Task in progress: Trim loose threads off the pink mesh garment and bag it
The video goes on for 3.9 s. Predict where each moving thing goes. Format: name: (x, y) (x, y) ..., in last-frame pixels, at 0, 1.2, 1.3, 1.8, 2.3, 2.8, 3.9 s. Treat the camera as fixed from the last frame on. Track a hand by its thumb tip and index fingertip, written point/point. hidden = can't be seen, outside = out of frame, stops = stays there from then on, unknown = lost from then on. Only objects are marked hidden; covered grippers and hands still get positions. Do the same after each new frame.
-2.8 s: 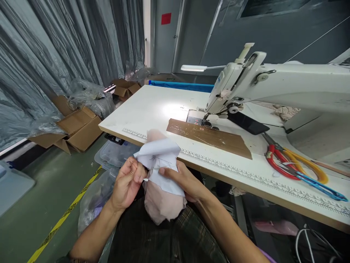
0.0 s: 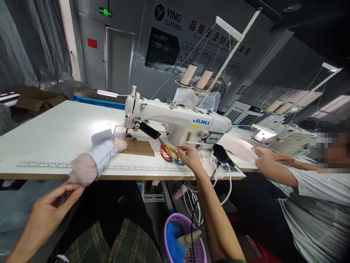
blue thread snips: (174, 152) (90, 187) (95, 187) (96, 182) (92, 181) (104, 182) (142, 159)
left hand: (81, 192)/(80, 189) (82, 189)/(84, 191) (82, 190)/(84, 193) (83, 182)/(87, 185) (85, 182)/(89, 186) (64, 193)/(74, 203) (55, 202)/(59, 209)
right hand: (177, 150)/(174, 148) (93, 185)/(97, 197) (99, 184)/(99, 197) (101, 178)/(100, 191) (97, 178)/(96, 189) (107, 178)/(105, 191) (127, 171)/(125, 165)

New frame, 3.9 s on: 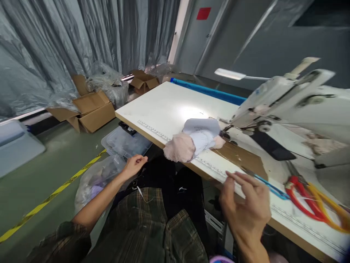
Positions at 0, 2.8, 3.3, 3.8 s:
clear plastic bag: (97, 183) (63, 215) (33, 233) (67, 209)
right hand: (226, 180)/(225, 171) (91, 173)/(94, 178) (82, 179)/(84, 197) (103, 173)/(104, 178)

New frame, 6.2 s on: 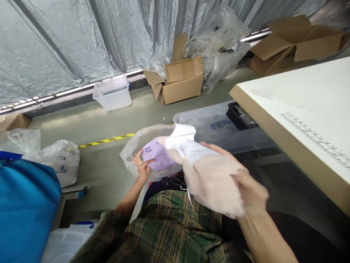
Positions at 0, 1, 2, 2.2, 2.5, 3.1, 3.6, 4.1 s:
pink mesh garment bundle with white wrap: (203, 168) (168, 170) (154, 166) (152, 167) (151, 167) (154, 156) (152, 158) hidden
clear plastic bag: (147, 150) (147, 150) (147, 150) (147, 150) (147, 150) (169, 161) (157, 164) (161, 172)
purple wrapped bundle: (156, 154) hidden hidden hidden hidden (159, 163) (149, 165) (149, 165)
left hand: (149, 159)/(153, 160) (160, 170)/(160, 168) unknown
right hand: (214, 159)/(205, 147) (178, 175)/(176, 164) (149, 198)/(141, 193) (148, 199)/(145, 201) (150, 198)/(148, 199) (184, 181)/(185, 186) (174, 206)/(182, 218) (177, 191)/(174, 177)

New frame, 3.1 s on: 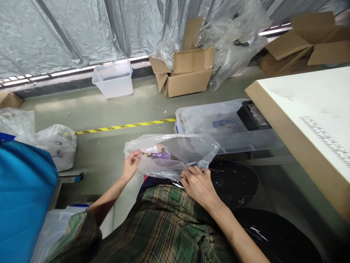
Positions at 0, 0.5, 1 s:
clear plastic bag: (171, 155) (156, 156) (160, 162)
purple wrapped bundle: (161, 156) (153, 158) (151, 158)
left hand: (141, 157)/(140, 153) (141, 174)/(127, 149) unknown
right hand: (185, 176)/(185, 181) (176, 200)/(184, 213) (179, 186)/(176, 172)

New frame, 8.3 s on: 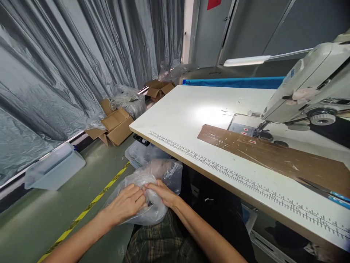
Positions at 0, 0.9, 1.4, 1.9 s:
pink mesh garment bundle with white wrap: (157, 171) (147, 166) (152, 173) (155, 171)
clear plastic bag: (148, 190) (141, 197) (142, 195) (154, 187)
purple wrapped bundle: hidden hidden (138, 179) (140, 187)
left hand: (145, 199)/(144, 198) (141, 208)/(140, 220) (177, 252)/(181, 234) (181, 200)/(188, 198)
right hand: (143, 186)/(145, 192) (147, 196)/(159, 194) (164, 203)/(172, 215) (171, 224)/(172, 236)

